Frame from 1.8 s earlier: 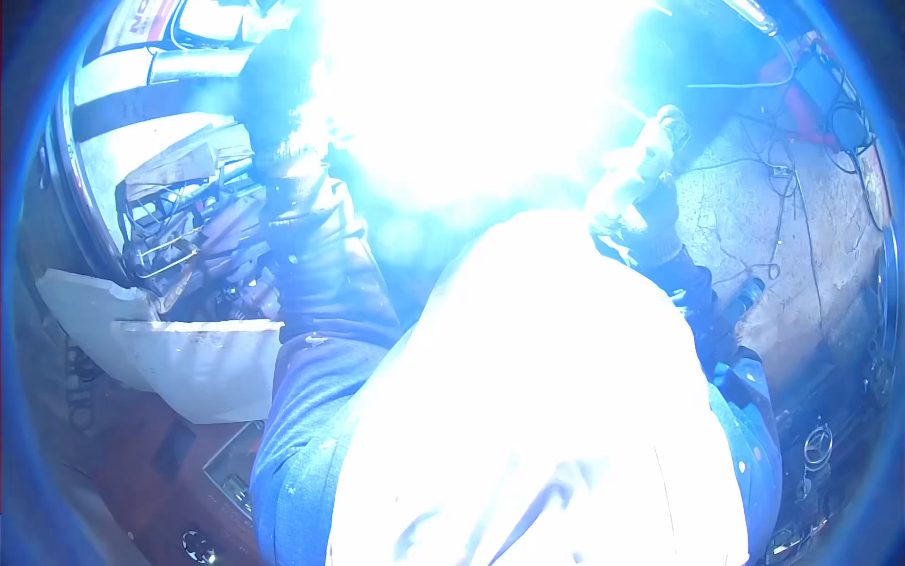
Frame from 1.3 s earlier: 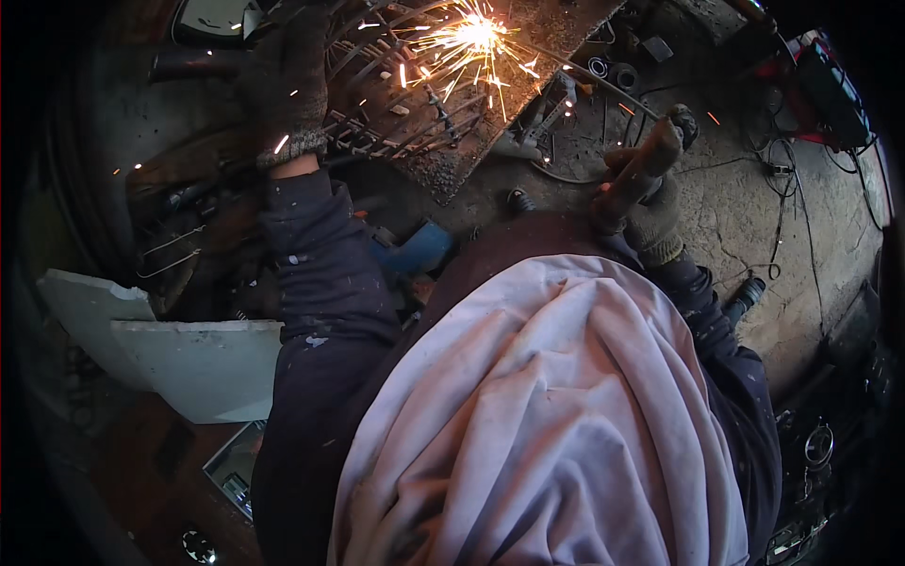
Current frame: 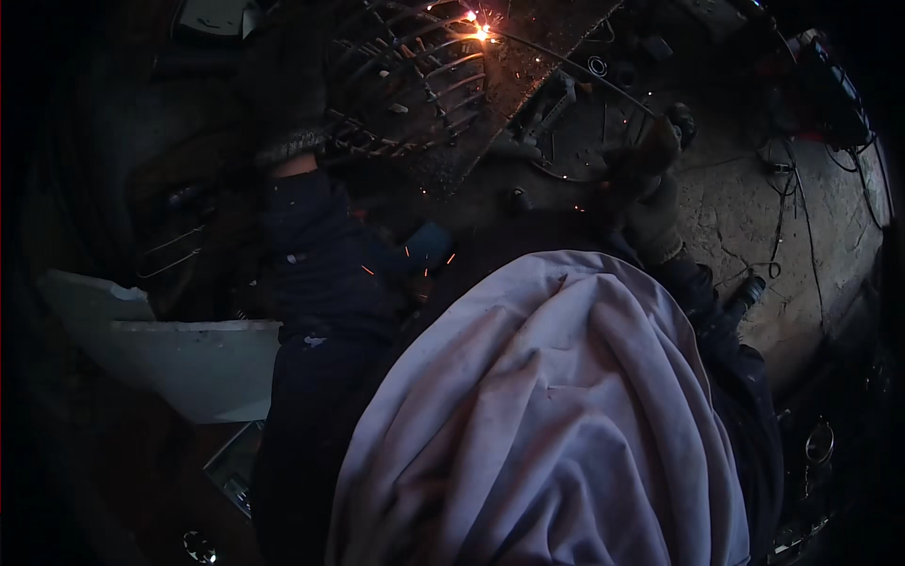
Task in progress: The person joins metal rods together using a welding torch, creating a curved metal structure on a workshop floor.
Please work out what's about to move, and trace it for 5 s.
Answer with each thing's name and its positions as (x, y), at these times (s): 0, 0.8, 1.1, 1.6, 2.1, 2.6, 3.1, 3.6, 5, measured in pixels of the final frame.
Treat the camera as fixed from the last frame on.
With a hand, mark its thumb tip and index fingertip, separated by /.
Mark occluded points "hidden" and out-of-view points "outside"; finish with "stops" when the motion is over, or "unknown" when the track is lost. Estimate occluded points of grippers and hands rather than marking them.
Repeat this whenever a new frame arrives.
welding electrode holder with rod: (643, 166) (647, 166) (649, 167) (647, 164) (652, 165) (658, 167) (654, 163) hidden (667, 159)
left hand: (315, 31)/(300, 28) (296, 52)/(300, 20) (312, 36)/(300, 22) (316, 18)/(313, 29) (329, 31)/(312, 27) (324, 13)/(321, 20) (324, 16)/(317, 33) (324, 34)/(320, 22) (303, 38)/(291, 42)
right hand: (609, 183)/(615, 157) (613, 204)/(603, 169) (609, 186)/(618, 156) (612, 186)/(620, 155) (615, 188)/(620, 159) (621, 189)/(628, 158) (619, 188)/(627, 159) (645, 189)/(625, 163) (629, 189)/(630, 161)

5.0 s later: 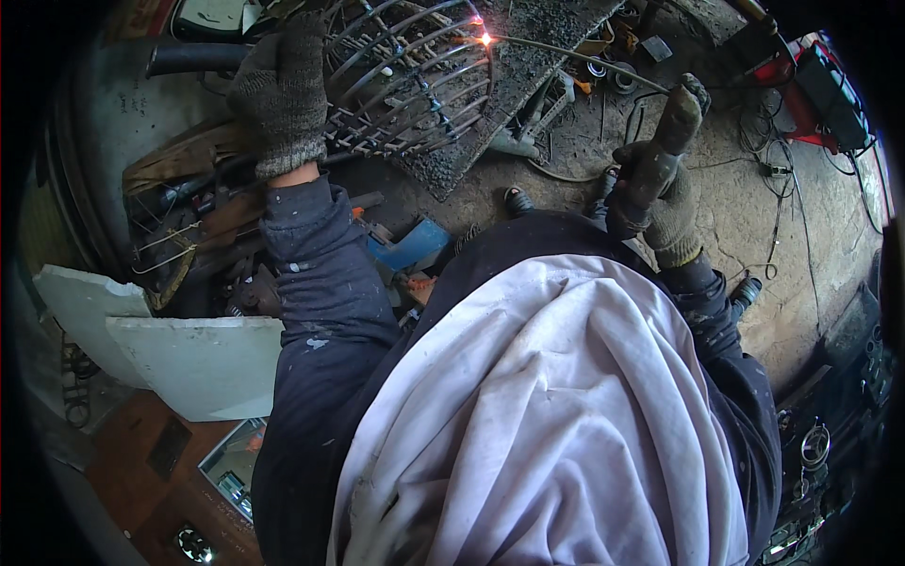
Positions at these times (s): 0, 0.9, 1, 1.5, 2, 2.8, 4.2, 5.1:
left hand: (312, 28)/(300, 33) (318, 30)/(301, 34) (309, 32)/(293, 35) (315, 22)/(301, 31) (308, 38)/(291, 44) (325, 15)/(310, 32) (317, 17)/(310, 32) (325, 9)/(314, 14)

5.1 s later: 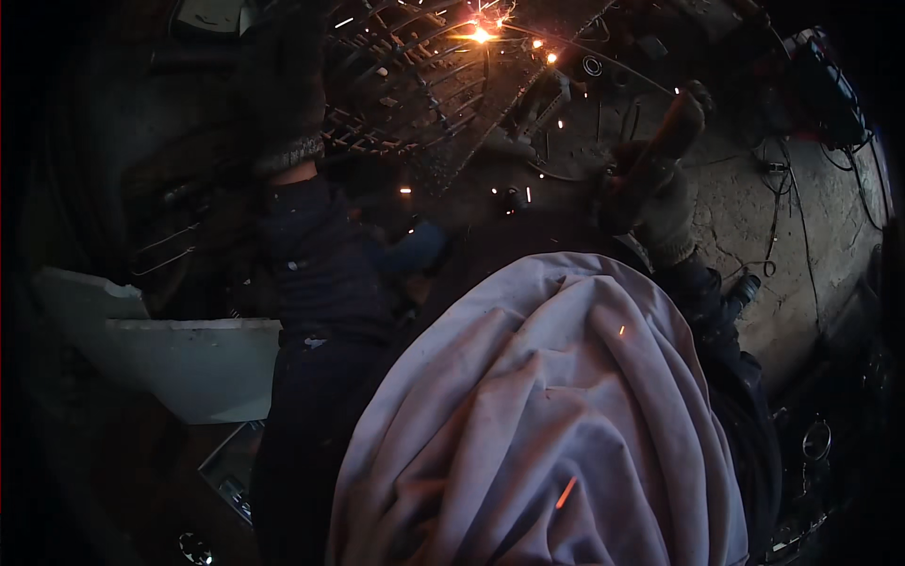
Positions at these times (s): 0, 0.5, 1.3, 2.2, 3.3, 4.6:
left hand: (315, 18)/(304, 24) (307, 24)/(299, 43) (293, 45)/(297, 24) (313, 17)/(306, 34) (306, 20)/(294, 32) (302, 39)/(307, 10)

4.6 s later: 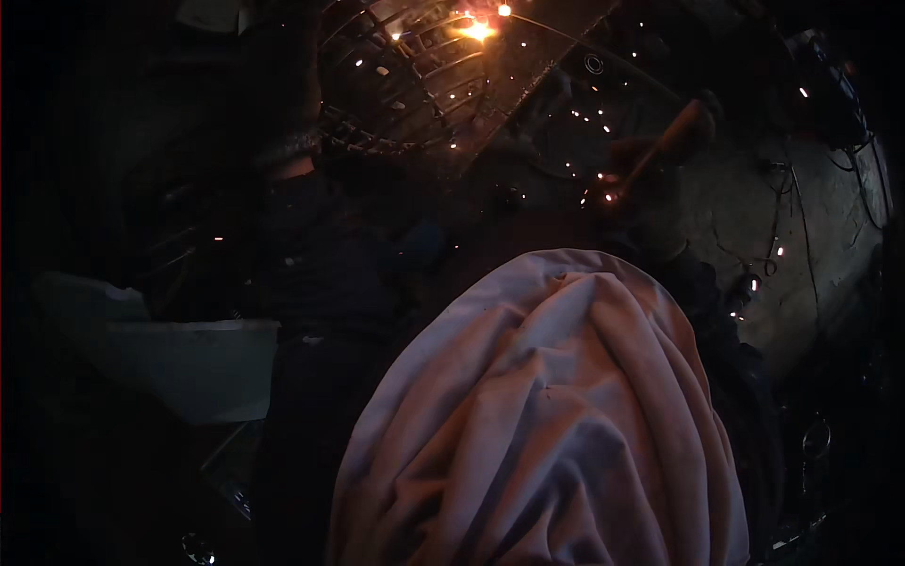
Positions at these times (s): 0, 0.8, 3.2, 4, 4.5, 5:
welding electrode holder with rod: (660, 156) (629, 147) (637, 155) (629, 150) (647, 158) (647, 154)
left hand: (295, 40)/(299, 11) (302, 21)/(296, 27) (305, 30)/(303, 8) (306, 21)/(299, 27) (308, 22)/(281, 45) (307, 22)/(303, 30)
right hand: (607, 178)/(612, 150) (591, 185)/(601, 145) (599, 181)/(607, 149) (590, 186)/(601, 149) (604, 185)/(611, 151) (601, 187)/(611, 155)

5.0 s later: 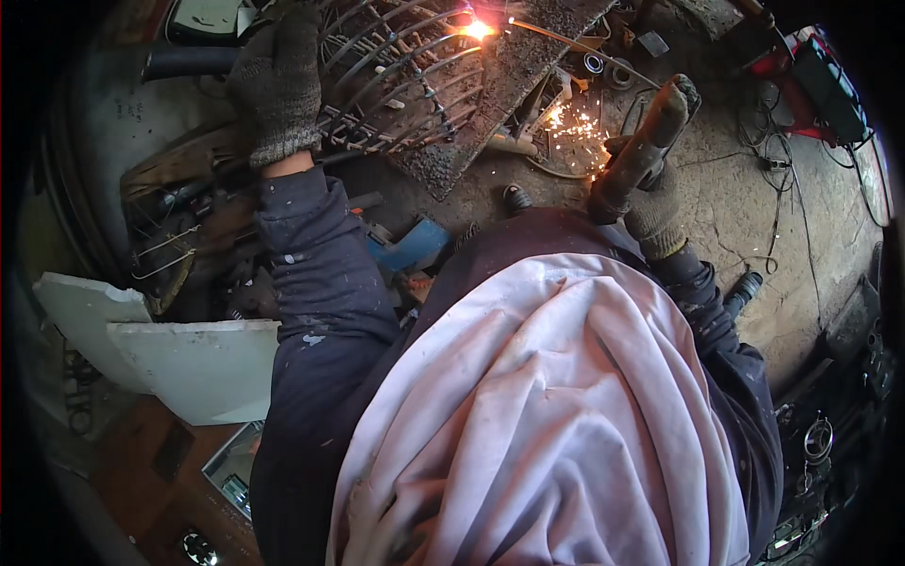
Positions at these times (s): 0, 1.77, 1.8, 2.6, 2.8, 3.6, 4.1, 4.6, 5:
welding electrode holder with rod: (646, 146) (649, 143) (650, 144) (628, 149) (625, 149) (639, 153) (614, 155) (610, 155) (630, 141)
left hand: (308, 17)/(304, 25) (296, 28)/(292, 16) (295, 29)/(292, 17) (297, 22)/(296, 30) (297, 26)/(293, 31) (294, 25)/(290, 32) (298, 19)/(295, 28) (303, 23)/(297, 28) (303, 13)/(302, 21)
right hand: (601, 179)/(611, 147) (604, 171)/(612, 146) (603, 172)/(610, 147) (592, 190)/(601, 150) (590, 189)/(598, 148) (595, 177)/(603, 147) (592, 190)/(599, 147) (591, 192)/(600, 155) (593, 180)/(592, 152)

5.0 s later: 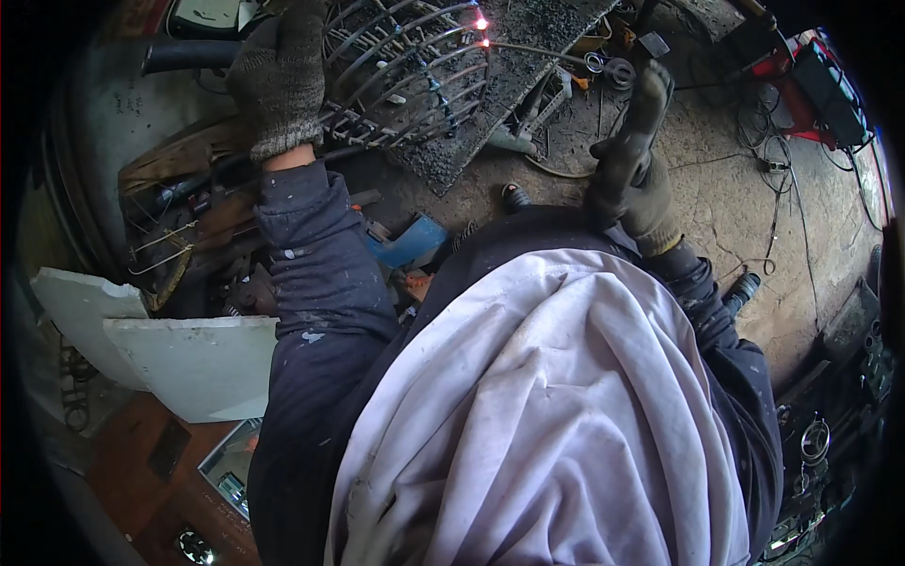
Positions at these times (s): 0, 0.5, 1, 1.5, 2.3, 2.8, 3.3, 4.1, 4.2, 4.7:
welding electrode holder with rod: (632, 139) (645, 132) (644, 155) (610, 172) (606, 164) (608, 164) (611, 165) (609, 162) (616, 156) (600, 170)
left hand: (310, 5)/(308, 14) (315, 5)/(307, 21) (300, 32)/(297, 6) (311, 3)/(302, 14) (314, 0)/(306, 15) (304, 20)/(300, 3) (299, 27)/(307, 0) (309, 6)/(306, 9) (307, 6)/(305, 7) (316, 2)/(311, 4)
right hand: (595, 177)/(594, 149) (603, 169)/(600, 147) (614, 180)/(624, 145) (587, 192)/(606, 152) (584, 179)/(600, 145) (599, 182)/(604, 140) (590, 183)/(606, 155) (590, 183)/(604, 154) (592, 182)/(603, 149) (591, 177)/(607, 141)

